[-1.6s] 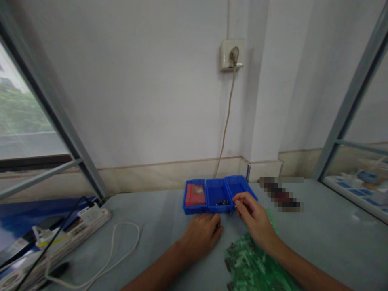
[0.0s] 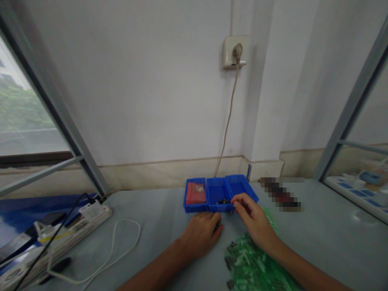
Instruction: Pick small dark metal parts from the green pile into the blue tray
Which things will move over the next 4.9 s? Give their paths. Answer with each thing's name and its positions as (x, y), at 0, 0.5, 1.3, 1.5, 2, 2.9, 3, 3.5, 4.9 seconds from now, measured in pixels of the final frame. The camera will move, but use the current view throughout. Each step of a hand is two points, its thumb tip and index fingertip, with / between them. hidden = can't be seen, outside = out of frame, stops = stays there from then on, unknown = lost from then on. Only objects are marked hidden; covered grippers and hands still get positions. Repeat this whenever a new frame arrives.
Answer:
small metal part: (233, 201) (233, 201) (234, 201) (234, 201) (234, 201) (228, 208) (228, 207) (233, 201) (234, 199)
right hand: (235, 202)/(232, 204) (235, 202)/(232, 204) (236, 202)/(233, 201) (237, 202)/(233, 200) (236, 202)/(233, 201) (230, 209)/(227, 211) (231, 208)/(227, 210) (234, 200)/(232, 204) (235, 199)/(232, 202)

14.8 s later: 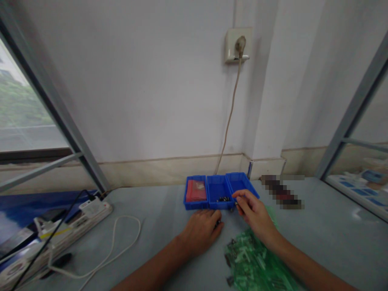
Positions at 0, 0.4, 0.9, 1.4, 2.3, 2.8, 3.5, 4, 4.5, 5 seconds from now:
right hand: (237, 196)/(233, 197) (237, 196)/(233, 197) (234, 202)/(233, 195) (233, 200)/(233, 197) (233, 201)/(232, 196) (237, 194)/(233, 196) (232, 200)/(231, 196) (235, 196)/(230, 196) (234, 197)/(230, 195) (231, 202)/(228, 199)

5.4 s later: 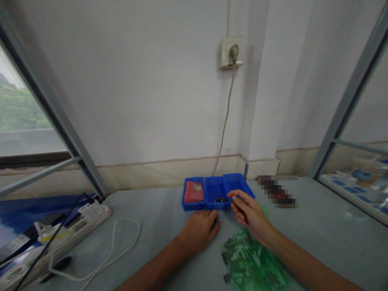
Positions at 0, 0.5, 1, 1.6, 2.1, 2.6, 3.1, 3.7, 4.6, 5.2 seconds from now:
right hand: (232, 196)/(229, 197) (228, 202)/(227, 196) (231, 197)/(228, 196) (225, 206)/(227, 199) (231, 199)/(227, 198) (229, 204)/(225, 200) (232, 201)/(227, 199) (225, 219)/(223, 221) (229, 226)/(227, 228) (228, 227)/(227, 226)

